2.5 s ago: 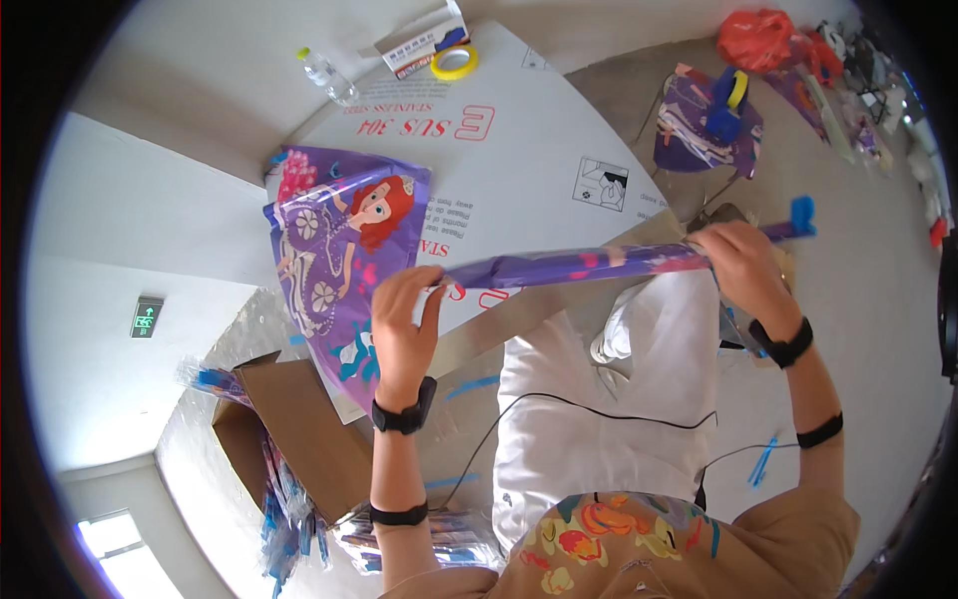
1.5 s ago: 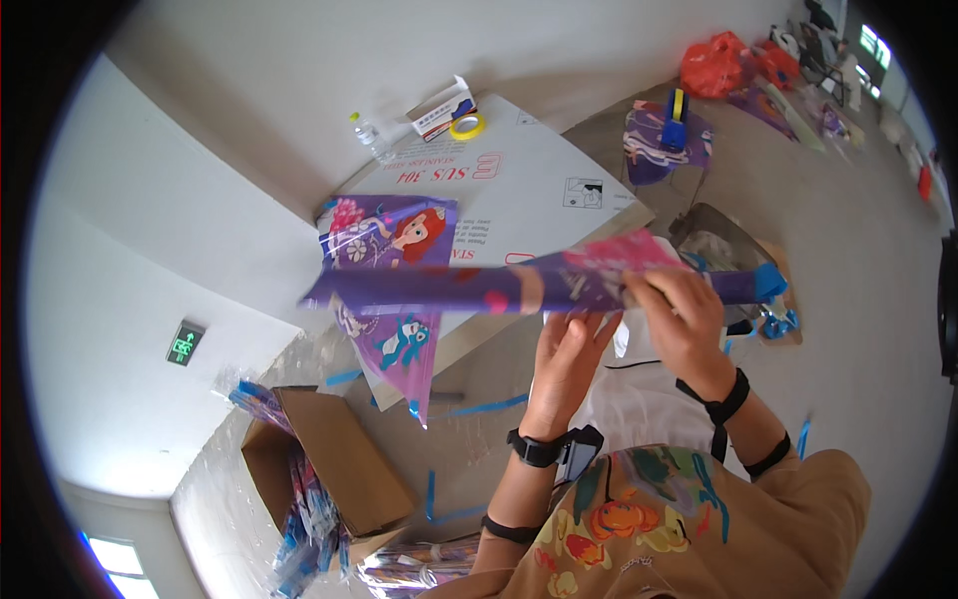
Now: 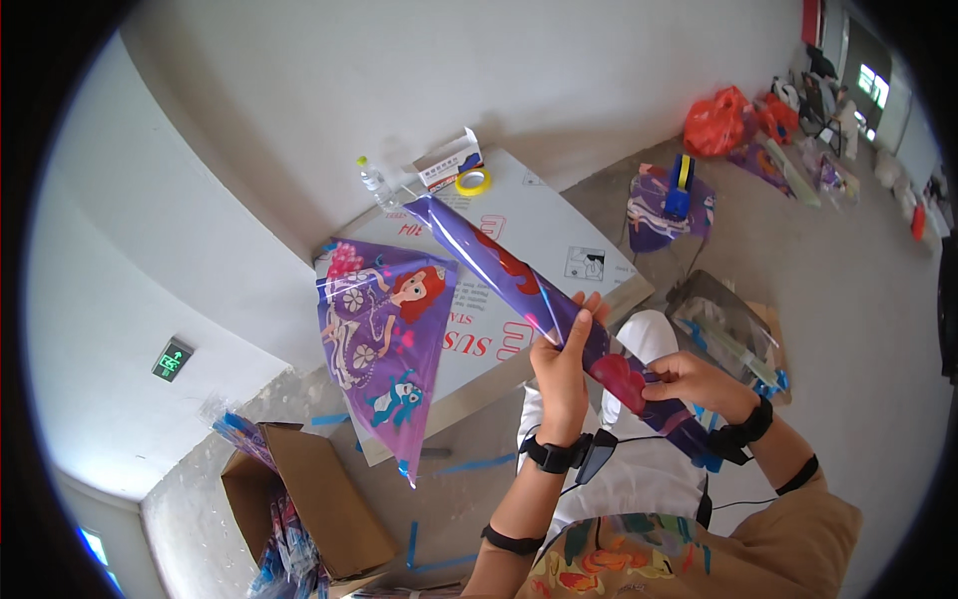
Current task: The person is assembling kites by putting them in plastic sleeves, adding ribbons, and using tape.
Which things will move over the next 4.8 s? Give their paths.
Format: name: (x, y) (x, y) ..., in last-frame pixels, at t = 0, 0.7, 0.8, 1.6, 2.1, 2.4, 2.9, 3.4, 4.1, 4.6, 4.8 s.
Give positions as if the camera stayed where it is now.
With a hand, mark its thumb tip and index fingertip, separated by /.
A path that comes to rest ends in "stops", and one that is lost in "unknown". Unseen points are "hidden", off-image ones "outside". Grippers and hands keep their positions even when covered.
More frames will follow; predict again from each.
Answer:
rolled purple kite: (557, 317) (756, 359) (804, 376) (789, 297) (833, 224) (778, 174) (703, 180) (603, 336) (567, 365) (582, 370) (586, 366)
clear plastic sleeve: hidden hidden hidden (755, 313) (770, 250) (762, 232) (534, 240) (486, 358) (479, 367) (473, 356) (470, 349)
left hand: (584, 311)/(580, 297) (634, 271)/(627, 259) (682, 298)/(680, 289) (691, 318)/(691, 316) (695, 328)/(697, 323) (720, 310)/(704, 262) (376, 239)/(383, 234) (458, 410)/(456, 410) (440, 371)/(443, 363) (441, 346)/(439, 332) (445, 342)/(440, 329)
right hand: (643, 393)/(637, 393) (755, 431)/(752, 435) (778, 430)/(772, 433) (785, 325)/(779, 329) (828, 238)/(820, 235) (792, 209)/(778, 207) (739, 241)/(728, 235) (663, 385)/(667, 386) (641, 403)/(642, 401) (653, 411)/(654, 410) (660, 409)/(660, 408)

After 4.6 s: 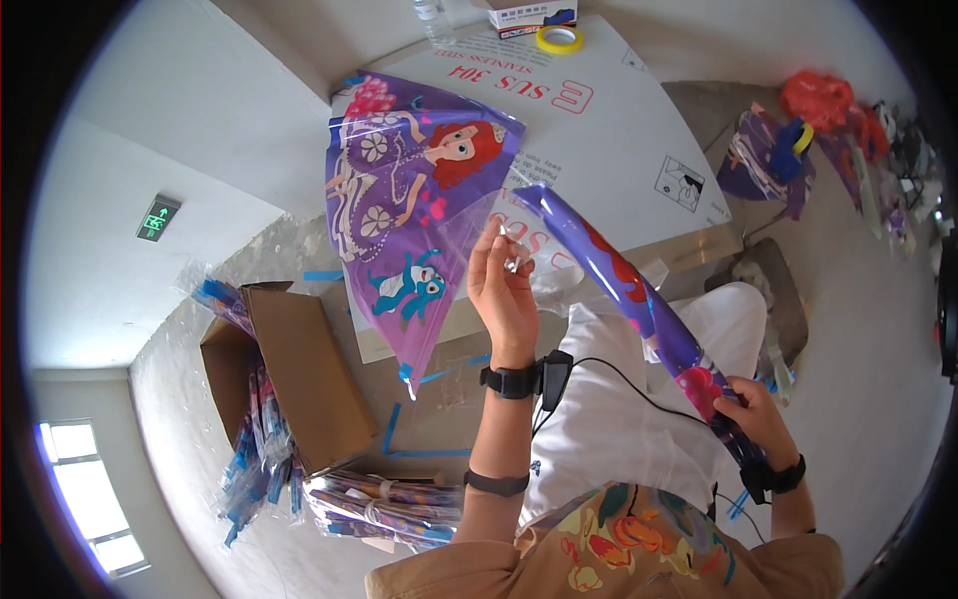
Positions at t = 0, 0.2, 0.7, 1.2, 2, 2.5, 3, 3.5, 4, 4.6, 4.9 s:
rolled purple kite: (654, 317) (659, 314) (668, 300) (752, 290) (867, 386) (837, 353) (799, 325) (833, 335) (818, 254) (707, 264) (698, 288)
clear plastic sleeve: (536, 267) (535, 257) (531, 234) (591, 287) (817, 299) (806, 348) hidden hidden hidden hidden hidden
clear plastic sleeve: hidden hidden hidden hidden hidden hidden (726, 325) (807, 298) (567, 117) (527, 113) (557, 202)
left hand: (495, 242)/(495, 219) (503, 239)/(498, 217) (499, 240)/(510, 232) (558, 310)/(527, 233) (819, 368)/(822, 378) (794, 333)/(791, 333) (714, 303)/(711, 297) (802, 257)/(796, 250) (497, 136)/(500, 145) (546, 121)/(520, 118) (538, 279)/(516, 268)
right hand: (716, 402)/(714, 398) (721, 401)/(720, 398) (726, 397)/(727, 393) (775, 395)/(773, 386) (826, 442)/(820, 428) (819, 379)/(813, 374) (789, 352)/(785, 353) (807, 371)/(808, 367) (810, 354)/(808, 339) (750, 356)/(746, 341) (743, 376)/(741, 359)

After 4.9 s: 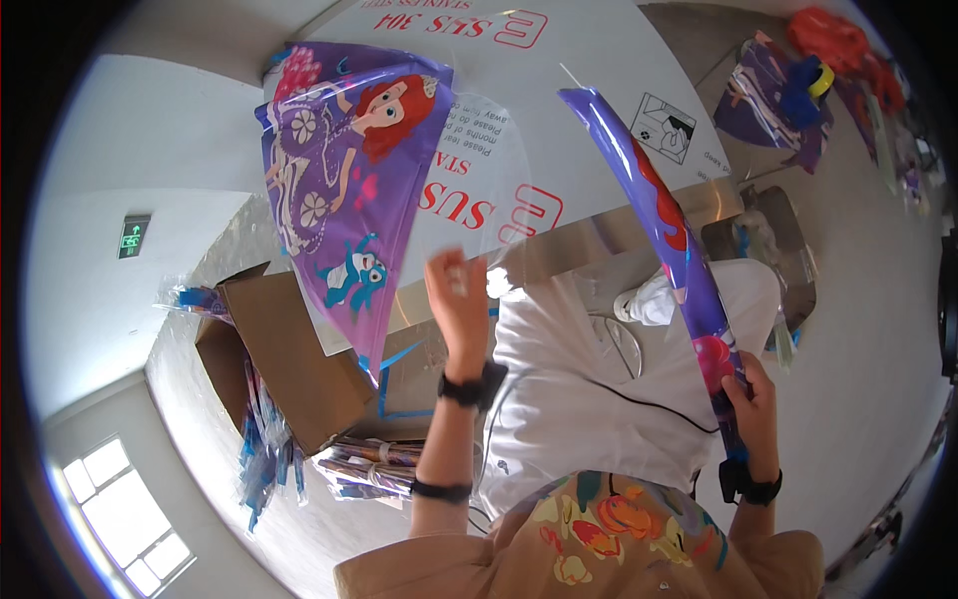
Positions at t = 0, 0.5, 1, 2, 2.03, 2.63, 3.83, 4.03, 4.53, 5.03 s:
rolled purple kite: (683, 262) (628, 364) (640, 405) (639, 388) (638, 391) (637, 407) (630, 385) (621, 390) (610, 392) (642, 272)
clear plastic sleeve: (501, 165) (490, 167) (487, 182) (503, 176) (504, 176) (487, 170) (471, 136) (468, 133) (471, 136) (571, 120)
left hand: (483, 259)/(458, 249) (500, 273)/(479, 272) (484, 285)/(463, 251) (471, 295)/(472, 280) (469, 293)/(472, 285) (503, 297)/(505, 276) (527, 287)/(528, 279) (514, 288)/(515, 284) (511, 291)/(498, 261) (630, 318)/(634, 298)
right hand: (727, 377)/(728, 354) (701, 449)/(702, 444) (705, 491)/(701, 489) (698, 484)/(694, 478) (696, 483)/(692, 479) (705, 494)/(701, 492) (686, 488)/(674, 490) (683, 495)/(670, 498) (670, 481)/(661, 476) (670, 359)/(658, 365)

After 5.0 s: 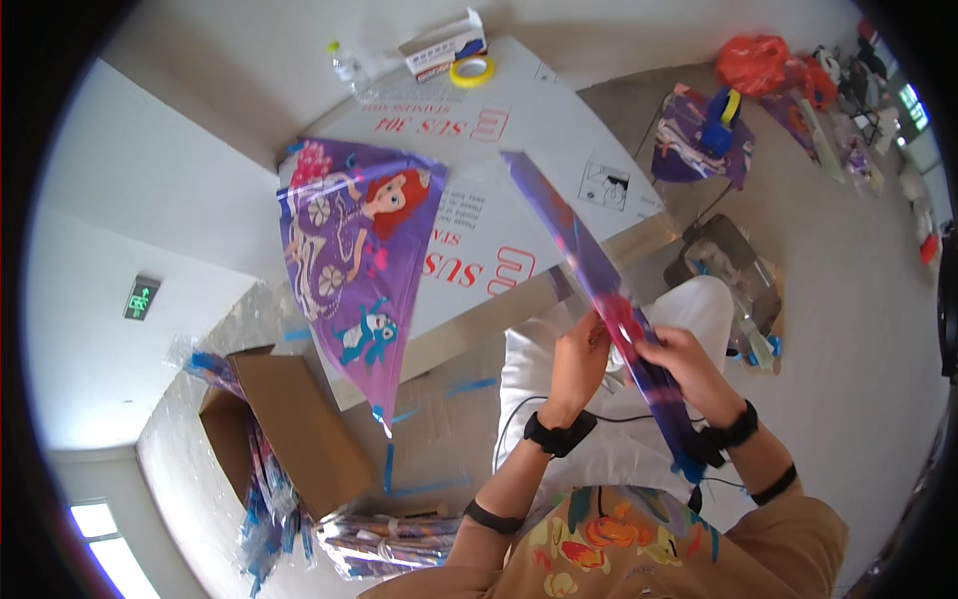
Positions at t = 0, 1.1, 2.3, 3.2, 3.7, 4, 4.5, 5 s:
rolled purple kite: (602, 288) (568, 209) (561, 192) (550, 187) (547, 181) stops
clear plastic sleeve: (531, 187) (561, 182) (561, 192) (553, 203) stops
left hand: (602, 330)/(602, 315) (568, 297)/(564, 281) (595, 333)/(596, 322) (582, 337)/(585, 334) (553, 346)/(557, 333) (594, 328)/(591, 321) (590, 333)/(579, 326) (590, 330)/(580, 325)
right hand: (639, 344)/(631, 355) (596, 315)/(591, 314) (602, 305)/(611, 305) (594, 332)/(613, 307) (592, 323)/(588, 328) (595, 318)/(589, 313) stops

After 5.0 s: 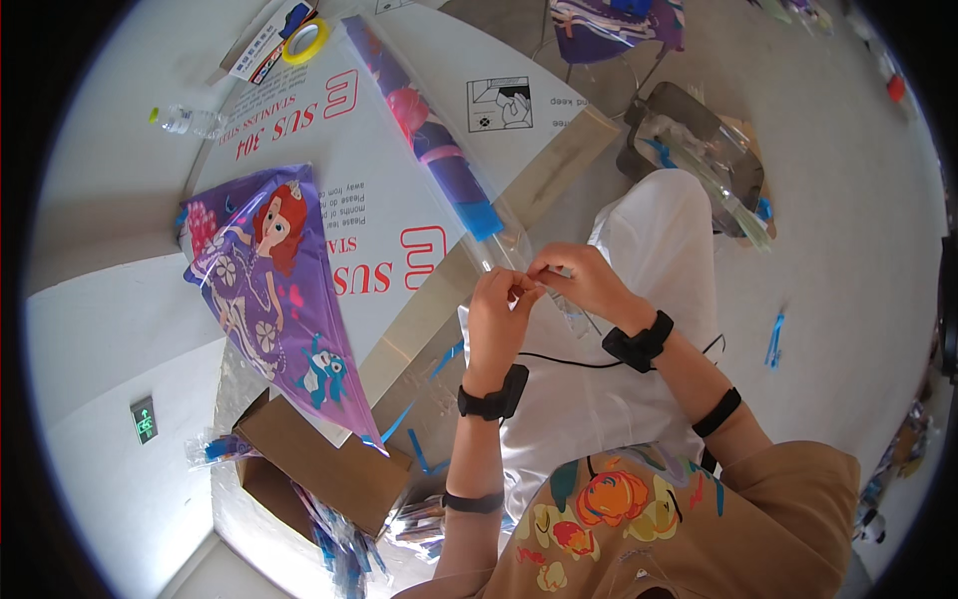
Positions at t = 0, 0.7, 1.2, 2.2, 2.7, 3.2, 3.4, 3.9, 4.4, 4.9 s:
rolled purple kite: (422, 129) (419, 125) (418, 127) (437, 139) (401, 227) (291, 560) (320, 549) hidden hidden hidden
purple princess kite with blue ribbons: (269, 291) (269, 291) (269, 291) (269, 291) (269, 291) (269, 291) (269, 291) (265, 285) (350, 363) (550, 73)
clear plastic sleeve: (437, 153) (435, 152) (435, 152) (452, 160) (417, 239) (291, 560) (320, 549) hidden hidden hidden
left hand: (538, 291)/(524, 289) (424, 390)/(413, 373) (509, 319)/(509, 315) (530, 291)/(532, 299) (482, 391)/(466, 327) (317, 567)/(308, 559) (337, 521)/(333, 513) (345, 330)/(327, 313) (459, 462)/(448, 438) (434, 425)/(407, 403)
right hand: (541, 275)/(533, 271) (543, 275)/(541, 275) (567, 287)/(565, 281) (554, 284)/(556, 258) (555, 386)/(535, 324) (481, 439)/(450, 379) (548, 371)/(526, 328) (600, 339)/(591, 301) (434, 242)/(431, 229) (852, 71)/(834, 45)

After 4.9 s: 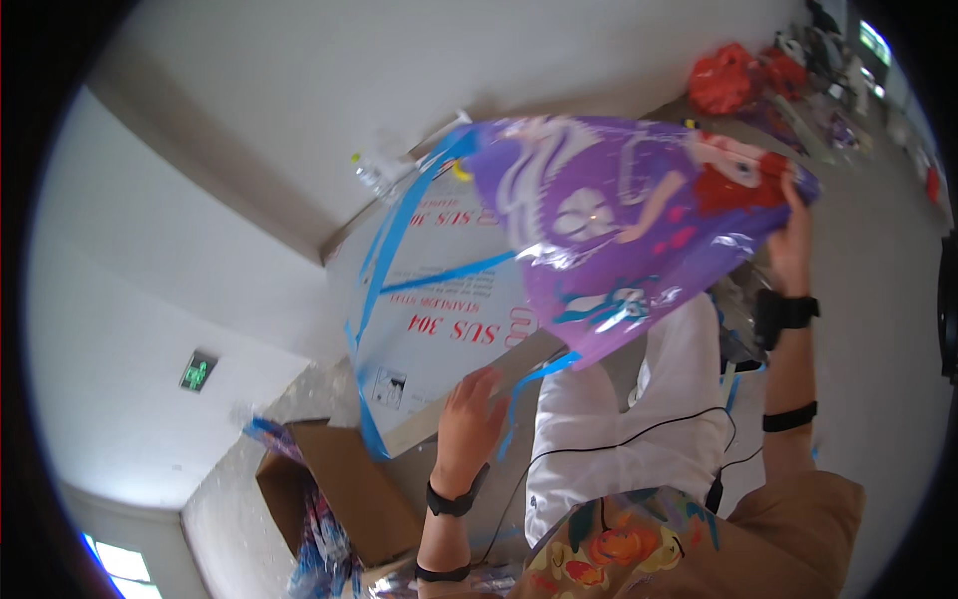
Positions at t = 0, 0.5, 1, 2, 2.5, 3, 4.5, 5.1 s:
purple princess kite with blue ribbons: (614, 217) (896, 512) hidden (572, 282) (565, 295) (535, 187) (527, 263) (532, 283)
left hand: (505, 401)/(497, 374) (571, 338)/(571, 316) (601, 348)/(603, 327) (466, 331)/(469, 325) (453, 352)/(456, 349) (400, 233)/(412, 223) (440, 369)/(443, 371) (460, 377)/(455, 381)

